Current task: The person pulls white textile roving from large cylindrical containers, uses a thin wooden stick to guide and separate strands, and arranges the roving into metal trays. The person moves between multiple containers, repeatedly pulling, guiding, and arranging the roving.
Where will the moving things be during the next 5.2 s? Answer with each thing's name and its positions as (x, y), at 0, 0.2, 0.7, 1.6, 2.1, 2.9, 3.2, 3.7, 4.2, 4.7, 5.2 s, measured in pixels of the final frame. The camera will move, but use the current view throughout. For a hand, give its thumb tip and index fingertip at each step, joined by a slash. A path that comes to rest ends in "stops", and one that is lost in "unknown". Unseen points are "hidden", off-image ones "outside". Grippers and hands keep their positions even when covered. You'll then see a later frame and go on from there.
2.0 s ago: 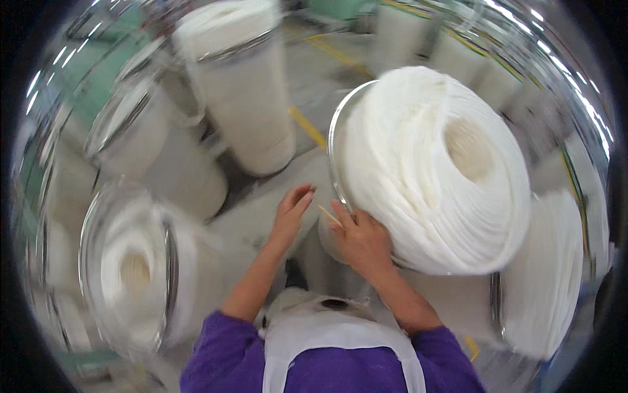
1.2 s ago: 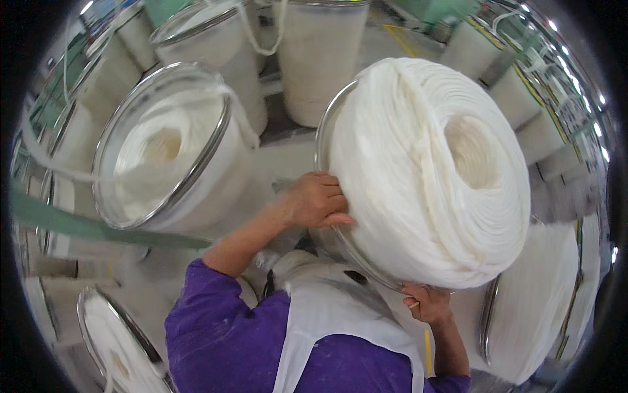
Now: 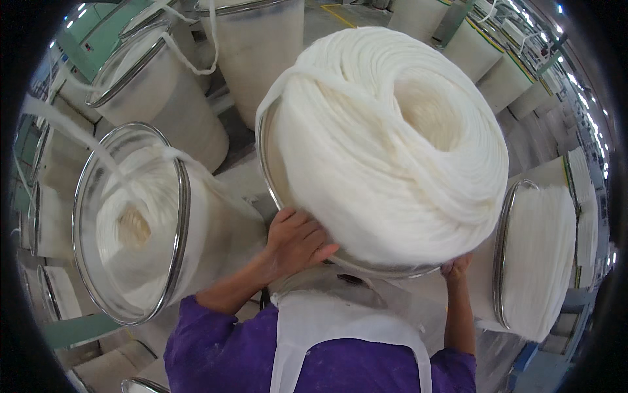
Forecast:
full can of white roving: (378, 162) (379, 138) (377, 131) (380, 126) stops
thin wooden stick: hidden hidden hidden (311, 129) (292, 195) (304, 183) (294, 199) (291, 196) (268, 195) (283, 197) (289, 193)
smooth white roving strand: (280, 86) (280, 86) (280, 86) (319, 88) (310, 166) (319, 144) (317, 146) (313, 147) (310, 149) (315, 150) (319, 146)
white roving tail end: (196, 169) (196, 169) (196, 169) (212, 177) (218, 186) (213, 177) (208, 177) (203, 171) (203, 169) (198, 175) (206, 166)
left hand: (335, 241)/(319, 238) (368, 211)/(357, 208) (335, 200)/(328, 179) (238, 215)/(247, 204) (254, 220)/(264, 214) (261, 204)/(269, 194) (266, 206)/(261, 183) (252, 190)/(255, 170) (260, 192)/(258, 180) (240, 187)/(243, 181) (240, 185)/(243, 174)
right hand: (451, 256)/(457, 238) (470, 208)/(471, 197) (465, 187)/(458, 186) (292, 130)/(293, 127) (274, 188)/(275, 197) (277, 206)/(282, 188) (282, 216)/(287, 202) (289, 199)/(300, 206) (268, 202)/(279, 206) (299, 208)/(307, 201) (306, 200)/(317, 193)

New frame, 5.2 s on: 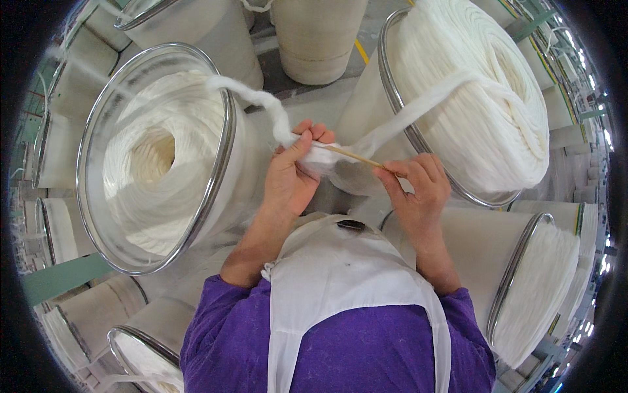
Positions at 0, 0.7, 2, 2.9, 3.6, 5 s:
full can of white roving: (500, 270) (500, 270) (500, 270) (519, 303) (454, 357) outside
thin wooden stick: (361, 159) (347, 163) hidden hidden hidden hidden
smooth white roving strand: (404, 118) (403, 119) (381, 124) (369, 102) stops
white roving tail end: (270, 103) (250, 125) (239, 151) (268, 159) stops
partly filled roving can: (149, 349) (149, 349) (149, 349) (149, 349) (149, 349) (195, 366)
left hand: (303, 135)/(306, 123) (288, 134)/(297, 115) (255, 148)/(271, 144) (343, 293)/(346, 283) (307, 373)/(306, 368) outside
right hand: (379, 171)/(393, 168) (367, 178)/(382, 173) (474, 231)/(469, 232) (511, 254)/(514, 254) (453, 357)/(459, 351) (394, 391)/(401, 387)

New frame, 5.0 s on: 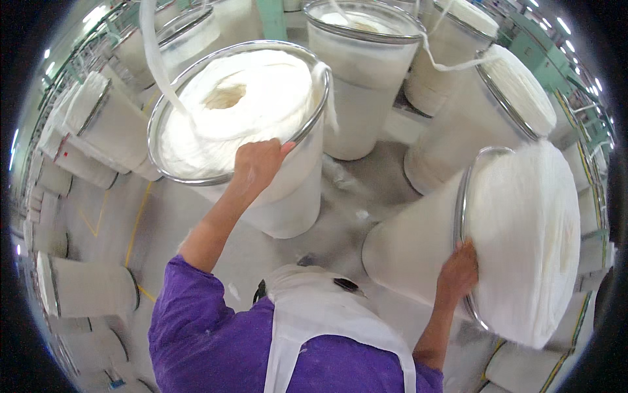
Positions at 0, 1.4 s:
partly filled roving can: (250, 133) (240, 152)
left hand: (292, 151)/(273, 157) (211, 224)/(216, 213)
right hand: (460, 246)/(470, 239) (411, 202)/(416, 191)

